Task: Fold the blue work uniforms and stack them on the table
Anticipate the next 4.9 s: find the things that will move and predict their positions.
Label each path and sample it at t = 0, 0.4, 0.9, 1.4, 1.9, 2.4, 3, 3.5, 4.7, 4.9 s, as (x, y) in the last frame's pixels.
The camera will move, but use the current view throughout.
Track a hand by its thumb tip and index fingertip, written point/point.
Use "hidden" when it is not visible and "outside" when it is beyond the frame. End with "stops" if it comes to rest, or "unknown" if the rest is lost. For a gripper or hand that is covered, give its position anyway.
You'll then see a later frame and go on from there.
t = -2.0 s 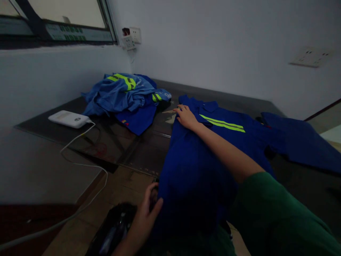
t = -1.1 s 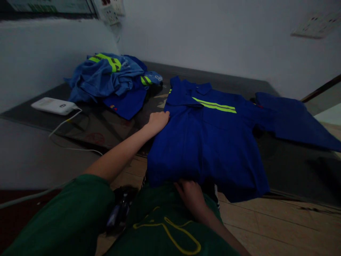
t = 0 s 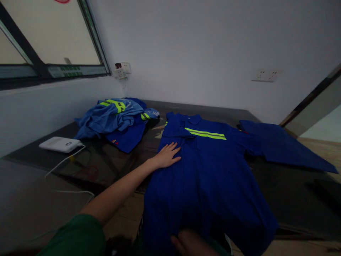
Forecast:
dark blue work shirt with reflective stripes: (201, 167) (202, 167) (200, 166) (201, 155) (204, 155) (203, 158) (201, 154) (200, 152) (202, 159) (203, 159)
left hand: (180, 158)/(180, 148) (181, 140)/(179, 135) (187, 132)/(190, 129) (171, 114)/(173, 112) (174, 112)/(174, 114) (173, 114)/(173, 115) (179, 116)/(179, 118) (180, 119)/(180, 120) (179, 126)/(177, 121) (176, 122)/(176, 118)
right hand: (172, 236)/(170, 239) (176, 234)/(174, 234) (193, 140)/(192, 134) (196, 131)/(197, 123) (175, 164)/(168, 154) (177, 158)/(171, 150) (192, 138)/(190, 138) (189, 137)/(188, 136) (185, 151)/(180, 150) (185, 154)/(180, 150)

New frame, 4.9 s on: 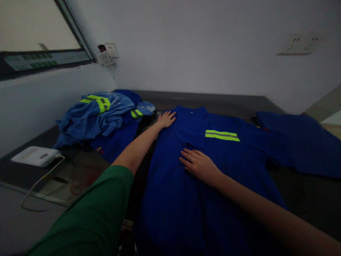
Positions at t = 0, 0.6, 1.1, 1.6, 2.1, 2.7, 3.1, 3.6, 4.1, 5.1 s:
dark blue work shirt with reflective stripes: (209, 167) (208, 153) (207, 154) (208, 166) (211, 175) (211, 179) (210, 183) (206, 177) stops
left hand: (175, 118)/(175, 113) (173, 101)/(171, 106) (173, 109)/(172, 111) (178, 130)/(179, 124) (173, 148)/(177, 137) (183, 181)/(178, 186) (188, 198)/(186, 200) (182, 143)/(183, 143) (177, 143)/(180, 138) (180, 142)/(182, 142)
right hand: (186, 165)/(180, 159) (188, 167)/(183, 164) (188, 163)/(183, 162) (187, 167)/(182, 162) (188, 147)/(181, 144) (186, 143)/(183, 141) (187, 142)/(183, 141) (189, 146)/(187, 145) (184, 142)/(181, 141) (186, 155)/(184, 149)

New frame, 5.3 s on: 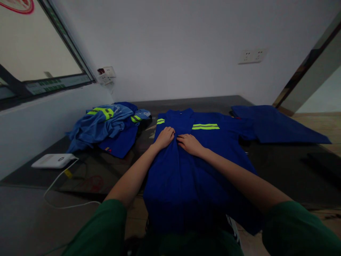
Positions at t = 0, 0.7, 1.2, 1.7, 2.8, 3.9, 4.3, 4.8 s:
left hand: (173, 134)/(175, 135) (176, 135)/(177, 135) (175, 136)/(179, 134) (175, 136)/(178, 135) (172, 141)/(171, 133) (170, 166)/(168, 169) (175, 187)/(175, 190) (154, 160)/(153, 163)
right hand: (179, 144)/(176, 141) (185, 140)/(182, 139) (186, 139)/(184, 139) (181, 141)/(177, 141) (174, 135)/(178, 136) (171, 132)/(172, 131) (172, 133)/(173, 130) (178, 157)/(176, 151)

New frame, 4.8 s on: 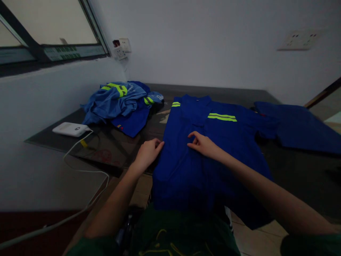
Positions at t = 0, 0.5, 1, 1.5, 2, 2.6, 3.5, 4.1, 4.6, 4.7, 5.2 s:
left hand: (164, 144)/(162, 146) (159, 141)/(162, 136) (149, 146)/(150, 135) (162, 146)/(160, 148) (162, 140)/(159, 143) (177, 161)/(182, 149) (187, 136)/(189, 141) (175, 145)/(181, 139) (181, 152)/(191, 142) (182, 152)/(192, 145) (181, 155)/(190, 150)
right hand: (188, 144)/(188, 139) (187, 153)/(184, 143) (187, 153)/(184, 145) (187, 202)/(194, 212) (180, 205)/(174, 210) (170, 212)/(167, 197) (177, 199)/(170, 200) (186, 188)/(179, 173) (165, 162)/(163, 159) (166, 163)/(164, 160) (164, 173)/(161, 172)

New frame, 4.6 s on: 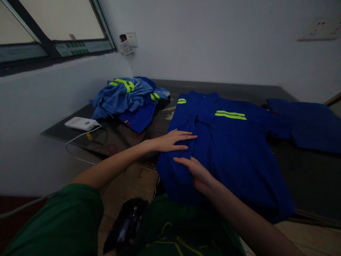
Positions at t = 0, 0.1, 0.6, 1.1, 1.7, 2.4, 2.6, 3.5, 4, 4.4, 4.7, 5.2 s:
left hand: (188, 149)/(198, 139) (189, 149)/(200, 142) (188, 152)/(197, 148) (192, 150)/(200, 147) (183, 181)/(189, 157) (194, 162)/(202, 153) (193, 121)/(199, 119) (199, 121)/(197, 122) (201, 123)/(202, 117) (202, 122)/(203, 117) (197, 119)/(200, 118) (201, 121)/(200, 122)
right hand: (172, 158)/(171, 155) (174, 159)/(171, 156) (171, 169)/(168, 168) (171, 206)/(172, 211) (202, 217)/(189, 211) (214, 173)/(208, 157) (213, 150)/(208, 147) (199, 136)/(195, 129) (205, 131)/(197, 127) (200, 133)/(197, 130) (197, 134)/(200, 138) (200, 134)/(200, 138)

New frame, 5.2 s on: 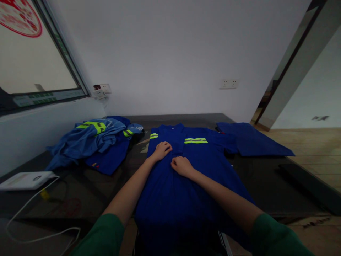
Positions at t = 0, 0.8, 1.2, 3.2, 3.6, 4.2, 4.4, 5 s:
dark blue work shirt with reflective stripes: (187, 174) (188, 174) (188, 174) (199, 178) (186, 179) (182, 173) (183, 177) (180, 173)
left hand: (172, 149)/(172, 150) (171, 149)/(174, 144) (170, 146)/(173, 141) (186, 112)/(186, 113) unknown
right hand: (172, 162)/(174, 166) (159, 179)/(161, 164) (160, 173)/(162, 160) outside outside outside outside outside

